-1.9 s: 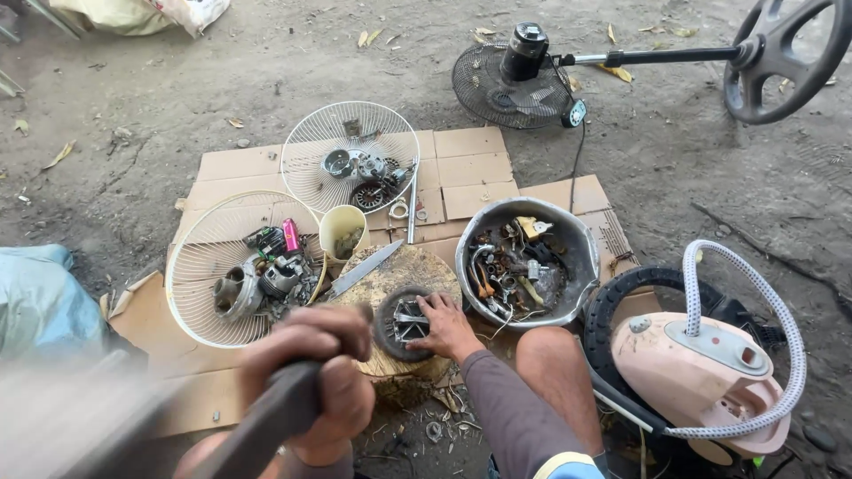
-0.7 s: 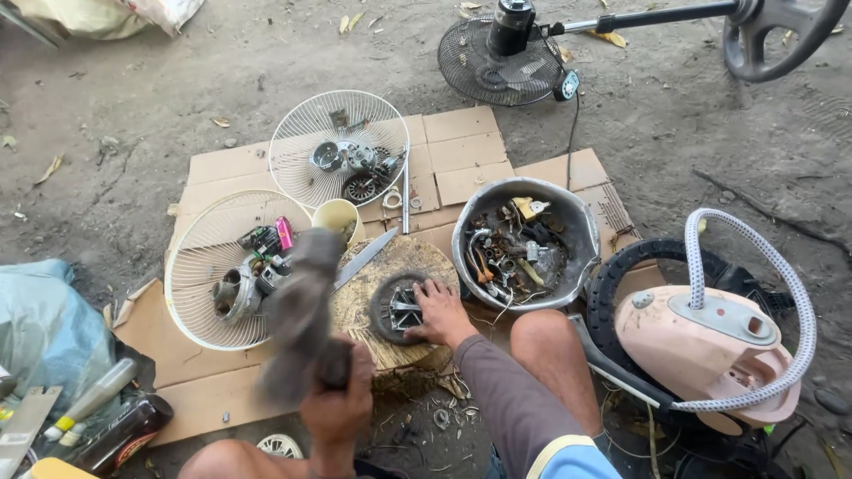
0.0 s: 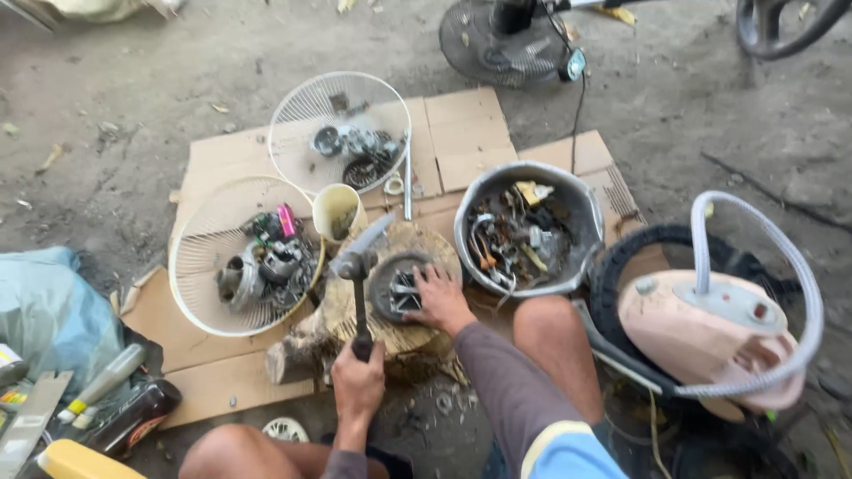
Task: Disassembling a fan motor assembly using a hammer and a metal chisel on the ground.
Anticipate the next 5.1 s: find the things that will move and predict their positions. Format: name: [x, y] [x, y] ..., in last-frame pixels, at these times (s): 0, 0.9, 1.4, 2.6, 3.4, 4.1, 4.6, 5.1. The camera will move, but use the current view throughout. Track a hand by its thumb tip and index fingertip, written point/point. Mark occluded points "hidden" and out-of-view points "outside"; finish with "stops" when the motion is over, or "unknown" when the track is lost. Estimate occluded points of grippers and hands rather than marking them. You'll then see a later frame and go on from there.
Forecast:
black-handled hammer: [359, 303] [356, 358] [355, 345] [356, 340] [354, 335] [393, 326] [255, 419] [385, 320]
round dark metal motor assembly: [403, 289] [419, 306] [411, 304] [412, 305] stops
left hand: [383, 341]/[380, 358] [366, 371]/[371, 383] [368, 368]/[372, 382] [369, 369]/[373, 383] [368, 369]/[371, 381] [401, 358]/[399, 362] [366, 375]/[351, 362] [398, 351]/[396, 357]
right hand: [405, 316]/[419, 265] [395, 320]/[404, 265] [414, 333]/[428, 275] [401, 319]/[416, 276] [436, 329]/[432, 272] [424, 328]/[426, 271] [430, 331]/[426, 275] [427, 324]/[425, 267]

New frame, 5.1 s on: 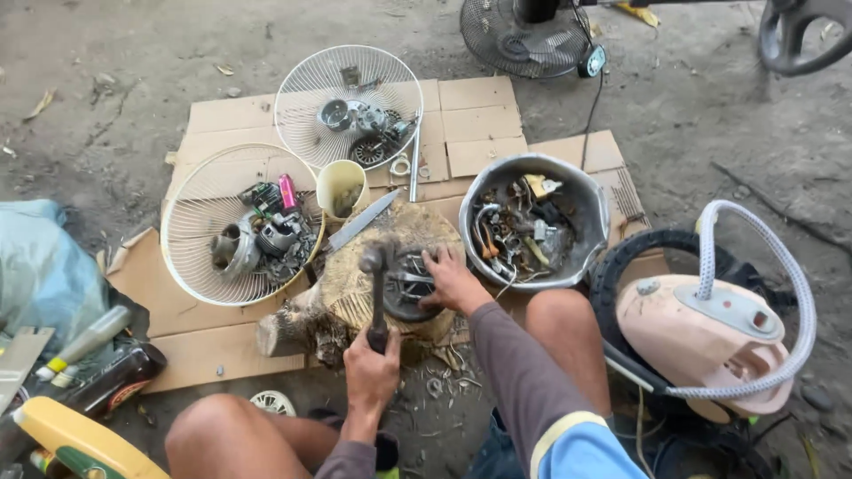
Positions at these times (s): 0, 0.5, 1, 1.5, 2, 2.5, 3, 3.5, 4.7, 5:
black-handled hammer: [377, 295] [378, 301] [217, 380] [392, 309] [354, 351] [351, 344] [366, 308] [374, 310] [381, 307] [384, 306]
left hand: [390, 327]/[387, 333] [386, 334]/[385, 345] [346, 288]/[331, 286] [402, 333]/[395, 344] [371, 358]/[377, 374] [364, 350]/[369, 363] [381, 340]/[380, 351] [390, 337]/[387, 338] [388, 342]/[387, 356] [397, 345]/[397, 350]
right hand: [419, 300]/[418, 243] [416, 297]/[416, 241] [418, 300]/[418, 245] [418, 296]/[418, 240] [401, 295]/[413, 232] [406, 314]/[414, 252] [415, 310]/[412, 252] stops

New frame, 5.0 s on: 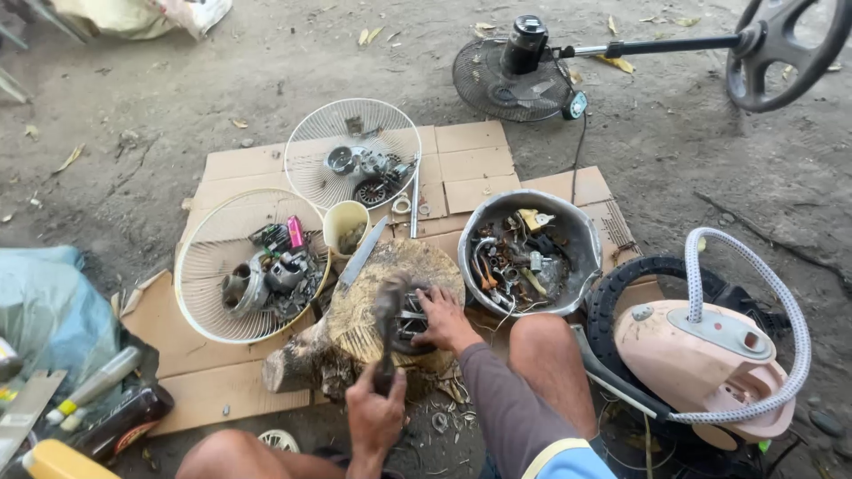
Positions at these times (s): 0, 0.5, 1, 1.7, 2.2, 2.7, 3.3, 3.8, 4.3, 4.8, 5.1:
black-handled hammer: [387, 333] [315, 400] [377, 345] [362, 378] [364, 366] [370, 349] [304, 424] [391, 310] [306, 405] [368, 348] [359, 371]
round dark metal motor assembly: [410, 319] [412, 317] [403, 303] [412, 312] [421, 319] [418, 320] [419, 316] [416, 312] [421, 319] [405, 283] [409, 285]
left hand: [399, 371]/[400, 376] [359, 334]/[367, 341] [392, 371]/[391, 384] [374, 394]/[378, 408] [378, 386]/[380, 400] [386, 375]/[387, 380] [356, 361]/[365, 357] [405, 347]/[407, 358] [366, 355]/[368, 342] [382, 375]/[384, 393] [370, 376]/[376, 390]
right hand: [416, 340]/[419, 285] [416, 341]/[418, 284] [409, 326]/[419, 273] [384, 336]/[385, 282] [418, 348]/[417, 284] [427, 343]/[429, 283] [427, 340]/[426, 282] [426, 336]/[429, 283] [426, 340]/[428, 284] [426, 325]/[432, 274] [427, 325]/[433, 271]

